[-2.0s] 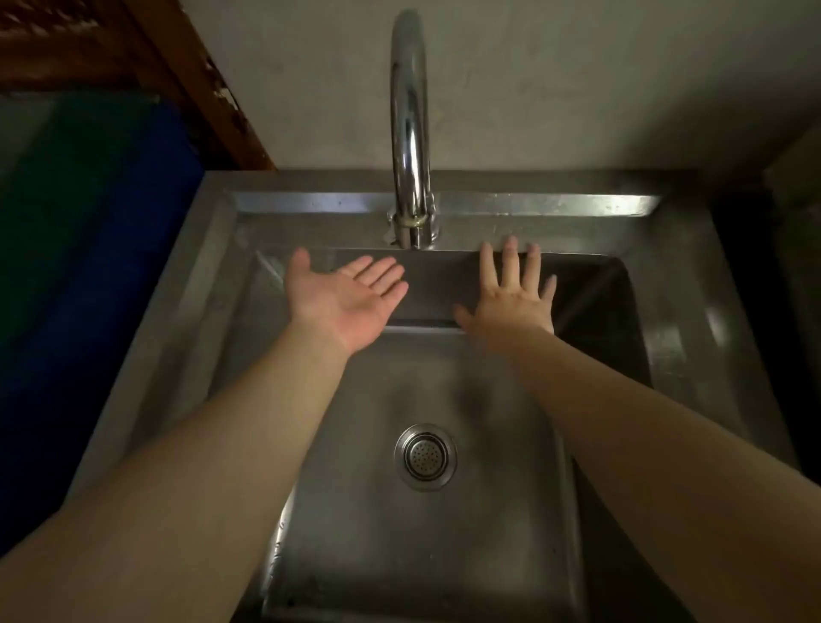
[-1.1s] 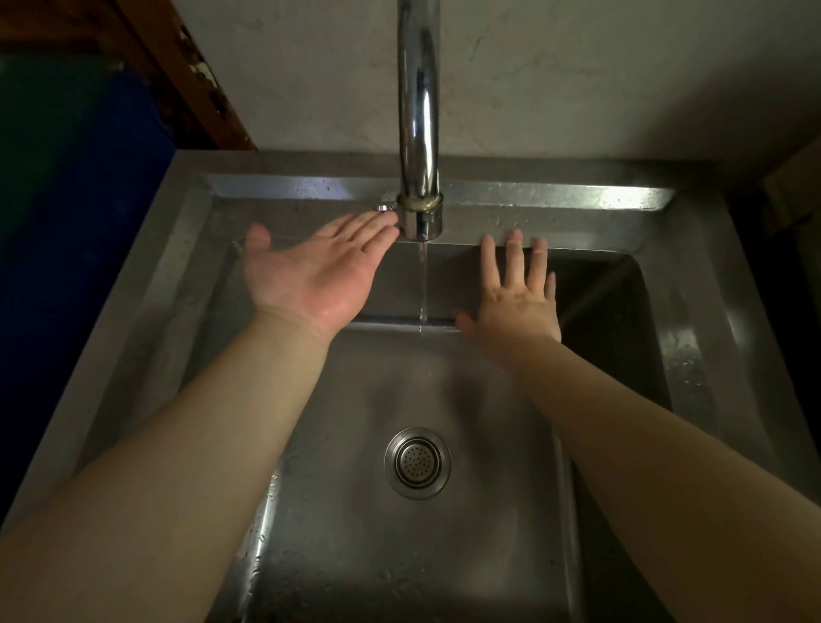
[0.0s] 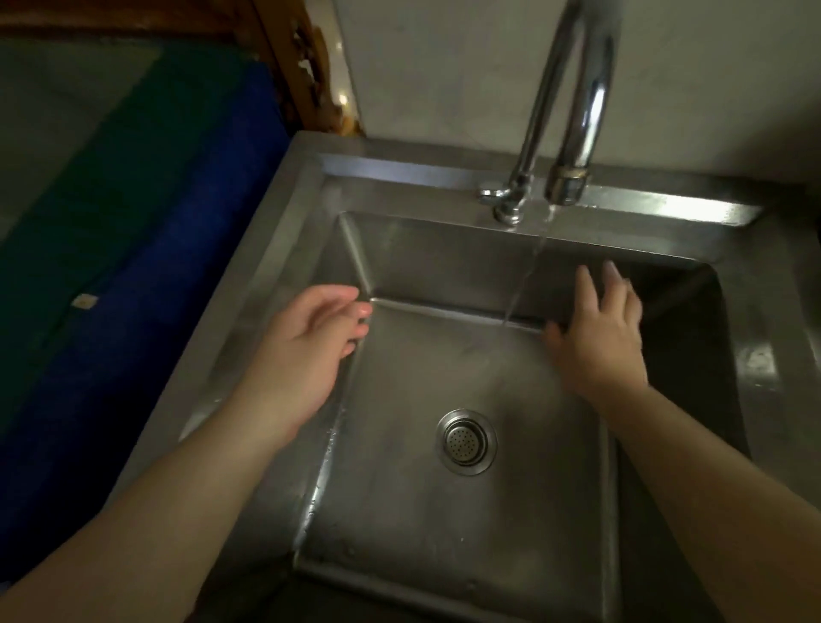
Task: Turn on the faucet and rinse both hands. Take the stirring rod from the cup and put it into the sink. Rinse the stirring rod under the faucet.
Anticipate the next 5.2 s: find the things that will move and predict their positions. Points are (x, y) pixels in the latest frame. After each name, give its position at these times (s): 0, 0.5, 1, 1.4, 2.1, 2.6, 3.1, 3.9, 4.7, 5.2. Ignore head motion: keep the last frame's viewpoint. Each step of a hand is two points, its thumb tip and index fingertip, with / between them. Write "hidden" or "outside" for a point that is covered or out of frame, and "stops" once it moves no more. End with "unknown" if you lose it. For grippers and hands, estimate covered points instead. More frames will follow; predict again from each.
twisted metal stirring rod with fork end: hidden hidden outside outside outside outside outside outside outside (483, 361)
left hand: (353, 307)/(364, 291) outside outside outside outside outside outside outside outside (273, 367)/(291, 351)
right hand: (550, 324)/(588, 269) (75, 601)/(54, 578) outside outside outside outside outside outside outside (545, 349)/(517, 353)

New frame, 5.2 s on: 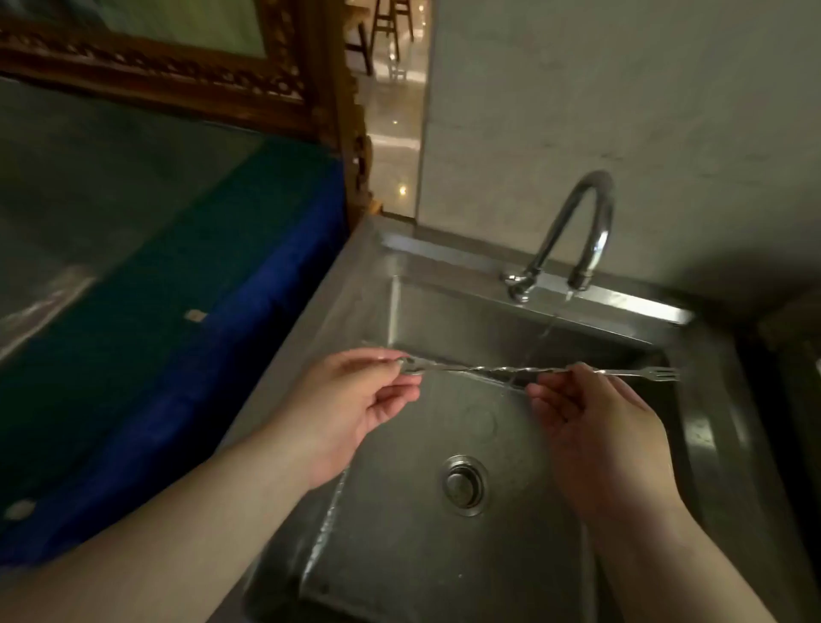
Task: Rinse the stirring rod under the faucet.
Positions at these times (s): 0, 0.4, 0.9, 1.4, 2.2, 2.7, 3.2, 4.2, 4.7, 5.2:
twisted metal stirring rod with fork end: (536, 370) (668, 367) (641, 367) (565, 325) (563, 371) (562, 343) (544, 335) (559, 370) (545, 403) (551, 400)
left hand: (394, 367)/(405, 359) (538, 336)/(540, 333) (551, 317)/(555, 316) (544, 307)/(550, 306) (553, 319)/(564, 305) (552, 309)/(559, 310) (518, 314)/(521, 310) (537, 380)/(540, 378) (538, 388)/(541, 375) (540, 398)/(547, 389)
right hand: (568, 370)/(552, 370) (686, 381)/(677, 371) (655, 393)/(648, 387) (554, 328)/(549, 324) (544, 329)/(539, 337) (541, 352)/(531, 353) (564, 381)/(555, 387) (544, 316)/(543, 326) (553, 487)/(534, 461) (531, 445)/(531, 440)

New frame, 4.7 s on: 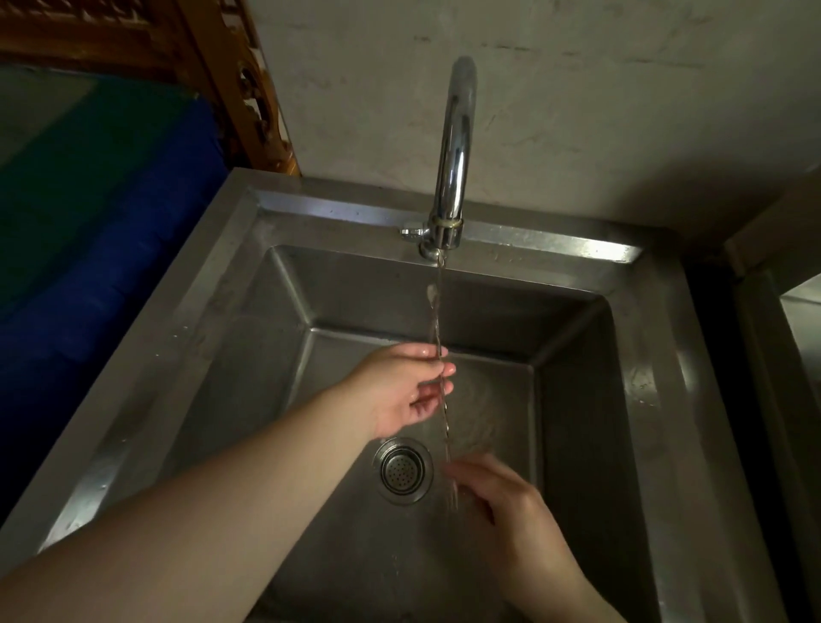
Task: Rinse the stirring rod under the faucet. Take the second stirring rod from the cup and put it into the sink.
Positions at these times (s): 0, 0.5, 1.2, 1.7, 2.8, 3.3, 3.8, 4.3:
twisted metal stirring rod with fork end: (443, 396) (442, 395) (450, 450) (457, 486) stops
left hand: (448, 369)/(450, 354) (443, 386)/(448, 375) (306, 392)/(287, 344) (268, 405)/(256, 359) outside outside outside outside
right hand: (461, 496)/(436, 468) (439, 443)/(435, 439) (448, 483)/(442, 497) (456, 507)/(455, 506) (307, 513)/(308, 501) outside outside outside

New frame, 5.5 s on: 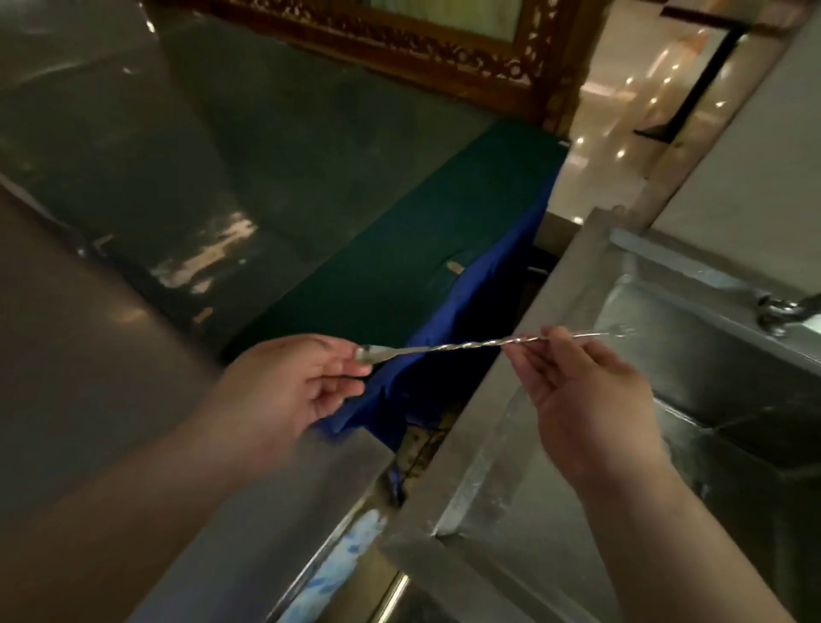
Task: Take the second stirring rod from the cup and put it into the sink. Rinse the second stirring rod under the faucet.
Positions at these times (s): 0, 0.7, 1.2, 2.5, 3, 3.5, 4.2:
twisted metal stirring rod with fork end: (494, 343) outside outside outside outside outside (815, 429)
left hand: (333, 359)/(361, 356) outside outside outside (782, 320)/(789, 327) (750, 433)/(748, 433) (759, 394)/(766, 392)
right hand: (548, 332)/(536, 335) outside outside outside outside outside outside

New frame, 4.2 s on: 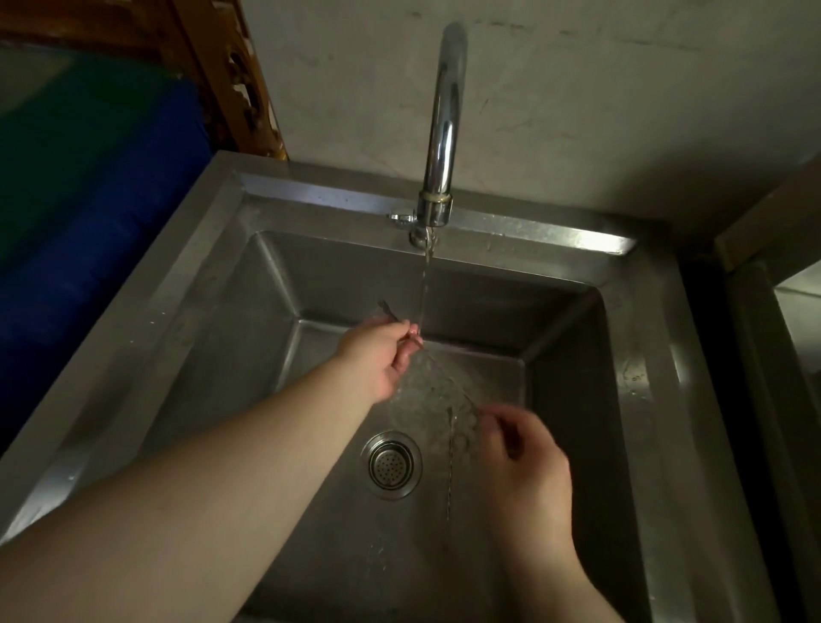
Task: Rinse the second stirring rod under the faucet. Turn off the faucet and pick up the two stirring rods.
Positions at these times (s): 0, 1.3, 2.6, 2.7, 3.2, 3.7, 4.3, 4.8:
twisted metal stirring rod with fork end: (430, 356) (429, 482) (427, 482) (427, 482) (427, 482) (427, 482) (434, 478) (420, 478)
left hand: (409, 324)/(410, 322) (268, 348)/(248, 308) (271, 355)/(257, 324) (270, 356)/(257, 323) (271, 358)/(259, 326) (359, 393)/(342, 364) (439, 490)/(433, 495) (410, 487)/(408, 486)
right hand: (484, 419)/(479, 412) (434, 505)/(431, 502) (420, 268)/(396, 209) (422, 267)/(395, 215) (423, 286)/(393, 232) (464, 345)/(462, 323) (448, 495)/(449, 499) (454, 500)/(451, 501)

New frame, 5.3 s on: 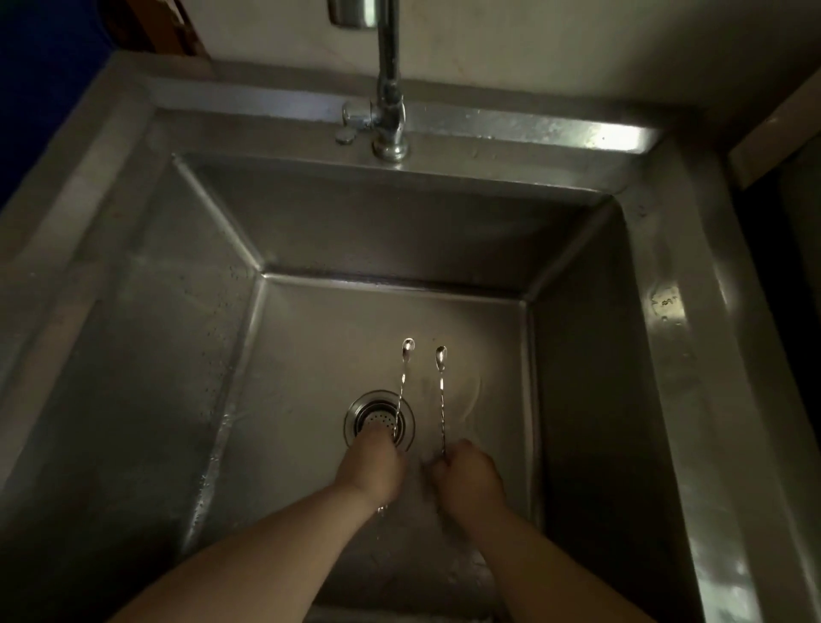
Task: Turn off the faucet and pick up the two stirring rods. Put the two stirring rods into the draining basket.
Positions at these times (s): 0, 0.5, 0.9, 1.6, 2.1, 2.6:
twisted metal stirring rod with fork end: (444, 437) (407, 436) hidden hidden hidden outside
twisted metal stirring rod with fork end: (396, 424) (287, 404) hidden hidden outside outside
left hand: (395, 445)/(391, 443) (306, 444)/(282, 457) unknown
right hand: (435, 458)/(442, 466) (419, 453)/(420, 463) unknown

